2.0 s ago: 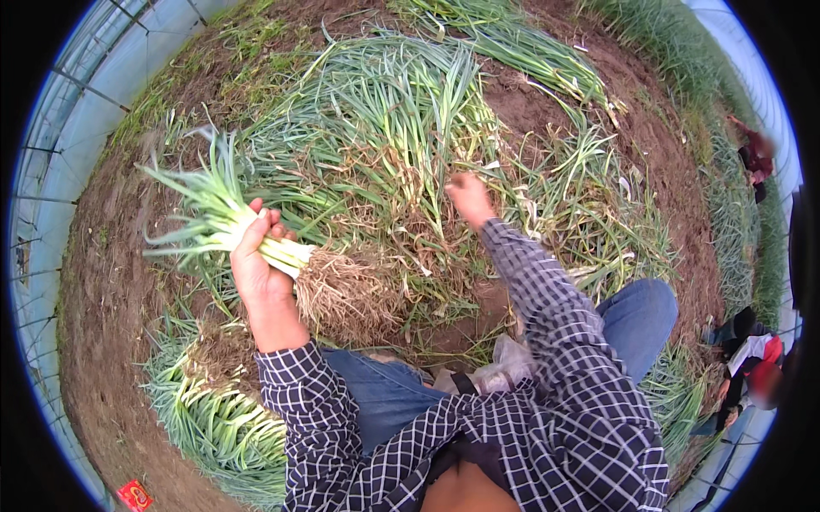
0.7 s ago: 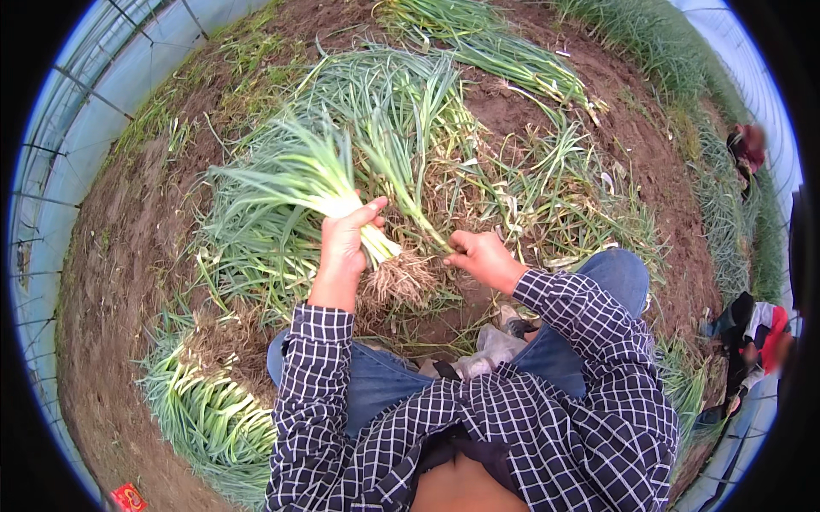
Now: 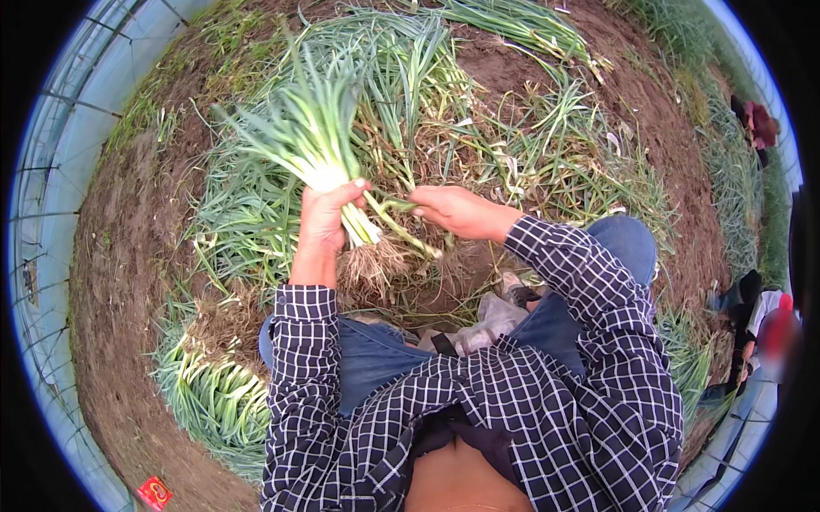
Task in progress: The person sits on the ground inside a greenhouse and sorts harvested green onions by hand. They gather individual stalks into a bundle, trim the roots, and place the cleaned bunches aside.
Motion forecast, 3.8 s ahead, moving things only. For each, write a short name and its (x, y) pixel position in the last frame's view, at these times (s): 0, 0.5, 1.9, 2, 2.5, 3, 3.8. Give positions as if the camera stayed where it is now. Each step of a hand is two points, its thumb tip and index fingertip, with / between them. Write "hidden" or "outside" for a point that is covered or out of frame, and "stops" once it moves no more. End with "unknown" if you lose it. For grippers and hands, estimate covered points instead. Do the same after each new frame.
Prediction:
bunch of green onions: (327, 169) (283, 170) (312, 157) (320, 155) (310, 164) (308, 165) (307, 176)
single green onion stalk: (361, 189) (329, 172) (362, 165) (370, 166) (360, 162) (357, 174) hidden
left hand: (363, 181)/(355, 166) (324, 163)/(316, 155) (355, 158)/(344, 152) (360, 159)/(351, 154) (350, 159)/(341, 154) (355, 166)/(344, 158) (312, 205)/(326, 188)
right hand: (423, 216)/(416, 204) (538, 168)/(538, 142) (470, 179)/(473, 137) (436, 197)/(435, 161) (500, 136)/(492, 133) (498, 165)/(501, 126) (404, 216)/(397, 214)

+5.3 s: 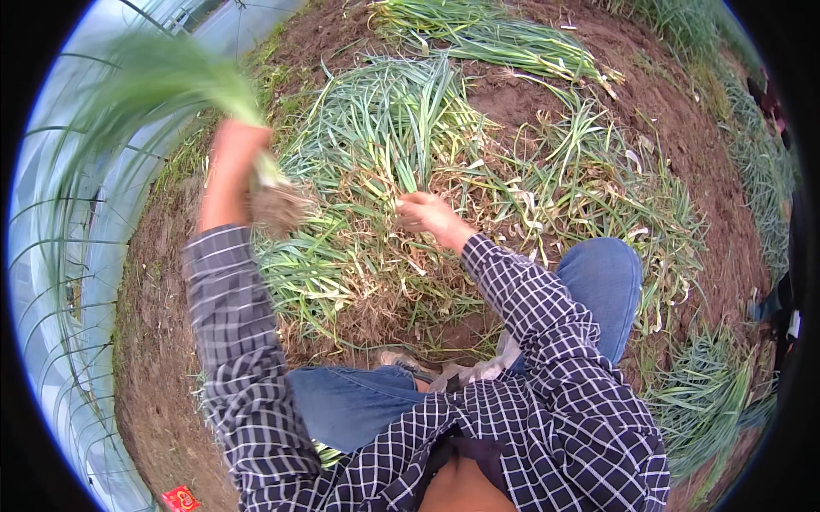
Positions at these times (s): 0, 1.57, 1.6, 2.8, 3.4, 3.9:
bunch of green onions: (220, 92) (409, 214) (409, 214) (393, 198) (380, 195) (372, 199)
left hand: (266, 146)/(260, 139) (413, 226)/(394, 197) (414, 226)/(390, 194) (410, 200)/(405, 193) (393, 189)/(391, 184) (392, 188)/(385, 186)
right hand: (399, 205)/(399, 202) (403, 266)/(397, 228) (403, 268)/(395, 232) (422, 154)/(415, 135) (433, 158)/(432, 156) (467, 129)/(473, 129)

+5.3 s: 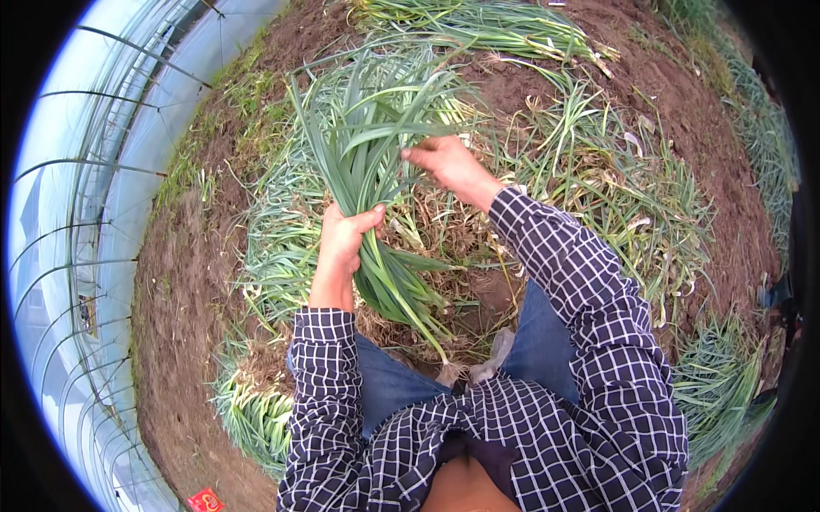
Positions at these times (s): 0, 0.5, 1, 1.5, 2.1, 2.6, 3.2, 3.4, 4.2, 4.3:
bunch of green onions: (359, 215) (365, 208) (400, 208) (398, 210) (397, 215) (416, 208) (435, 215) (438, 219) (388, 212) (390, 213)
left hand: (383, 208)/(380, 201) (385, 212)/(382, 203) (414, 219)/(412, 202) (414, 221)/(411, 204) (414, 220)/(412, 204) (420, 220)/(405, 208) (426, 230)/(417, 221) (425, 231)/(421, 223) (403, 224)/(400, 204) (403, 225)/(401, 205)
right hand: (409, 157)/(411, 160) (462, 164)/(462, 160) (482, 96)/(490, 107) (473, 103)/(479, 103) (512, 98)/(517, 100) (470, 80)/(484, 72) (506, 77)/(504, 46) (451, 160)/(438, 144) (543, 90)/(554, 86) (539, 87)/(540, 76)

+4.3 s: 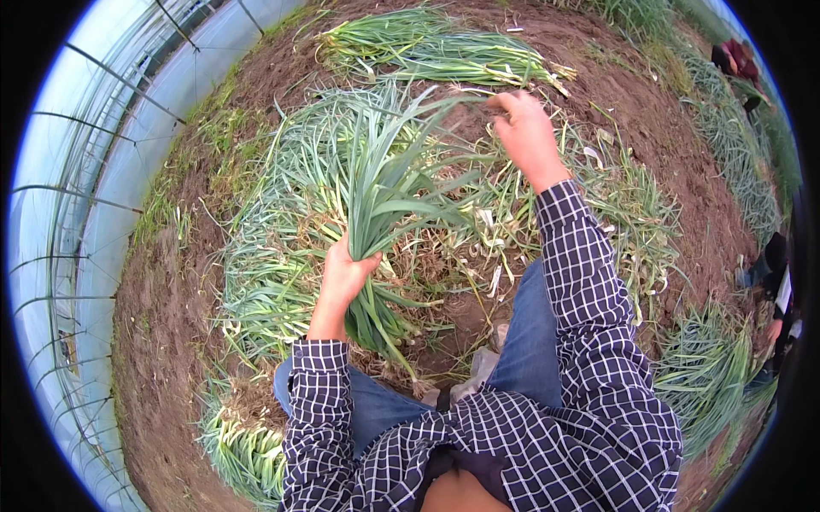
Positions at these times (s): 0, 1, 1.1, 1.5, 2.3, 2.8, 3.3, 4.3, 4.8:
bunch of green onions: (364, 246) (391, 256) (384, 258) (381, 253) (354, 250) (339, 256) (351, 250) (360, 248) (347, 251)
left hand: (377, 256)/(374, 237) (396, 269)/(386, 246) (394, 270)/(382, 247) (388, 267)/(380, 244) (371, 261)/(369, 245) (359, 264)/(353, 246) (369, 262)/(364, 245) (377, 262)/(372, 248) (368, 254)/(365, 252)
right hand: (494, 117)/(495, 107) (462, 121)/(461, 120) (450, 146)/(448, 143) (444, 155)/(450, 157) (446, 133)/(455, 146) (468, 123)/(470, 123) (429, 173)/(416, 163) (395, 186)/(392, 190) (449, 142)/(458, 153)

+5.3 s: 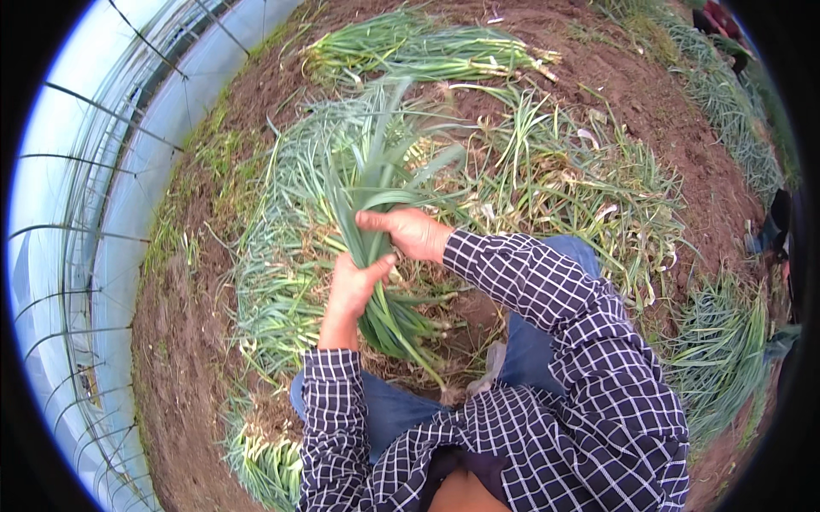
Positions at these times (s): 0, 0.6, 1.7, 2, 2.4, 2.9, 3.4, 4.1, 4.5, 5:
bunch of green onions: (368, 250) (448, 209) (226, 414) (204, 442) (237, 494) (229, 500) (264, 492) (304, 478) (271, 491) hidden
left hand: (392, 258)/(385, 257) (429, 274)/(425, 263) (179, 402)/(180, 401) (152, 459)/(156, 457) (181, 505)/(184, 504) outside unknown
right hand: (363, 218)/(349, 215) (427, 78)/(424, 68) (547, 121)/(564, 121) (526, 118)/(531, 110) (530, 120)/(533, 114) (342, 252)/(334, 228) (271, 365)/(252, 332) (406, 114)/(404, 106) (430, 142)/(428, 140) (430, 211)/(432, 197)

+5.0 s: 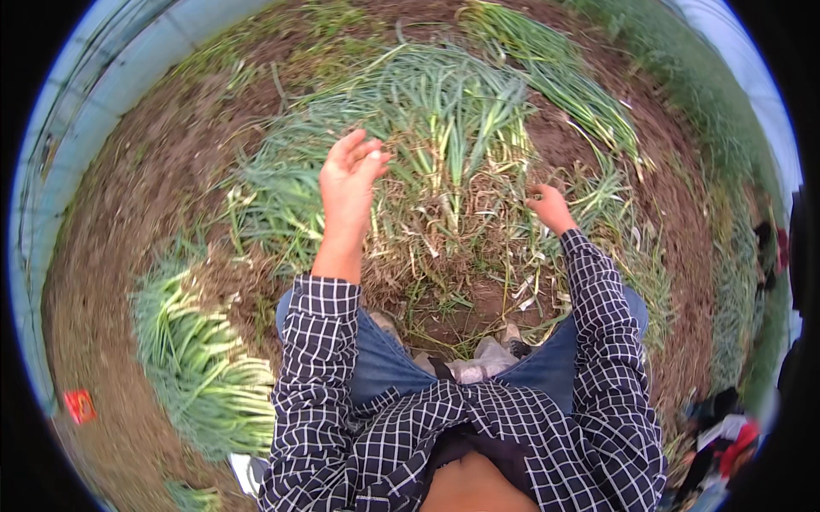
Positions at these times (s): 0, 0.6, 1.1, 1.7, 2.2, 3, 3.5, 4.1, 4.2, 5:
single green onion stalk: hidden (438, 136) (442, 139) (375, 130) (394, 158) (395, 173) (401, 170) (350, 153) (343, 160) (358, 144)
left hand: (373, 154)/(360, 137) (374, 164)/(372, 157) (396, 172)/(396, 165) (399, 188)/(403, 187) (418, 196)/(427, 198) (397, 180)/(401, 189) (409, 178)/(410, 184) (349, 151)/(357, 153) (345, 155)/(353, 156) (398, 165)/(406, 170)
right hand: (525, 201)/(529, 191) (441, 184)/(444, 185) (452, 185)/(453, 185) (431, 257)/(441, 246) (307, 329)/(296, 293) (442, 232)/(435, 236) (422, 180)/(412, 190) (597, 253)/(585, 246) (608, 247)/(590, 243) (466, 209)/(460, 214)

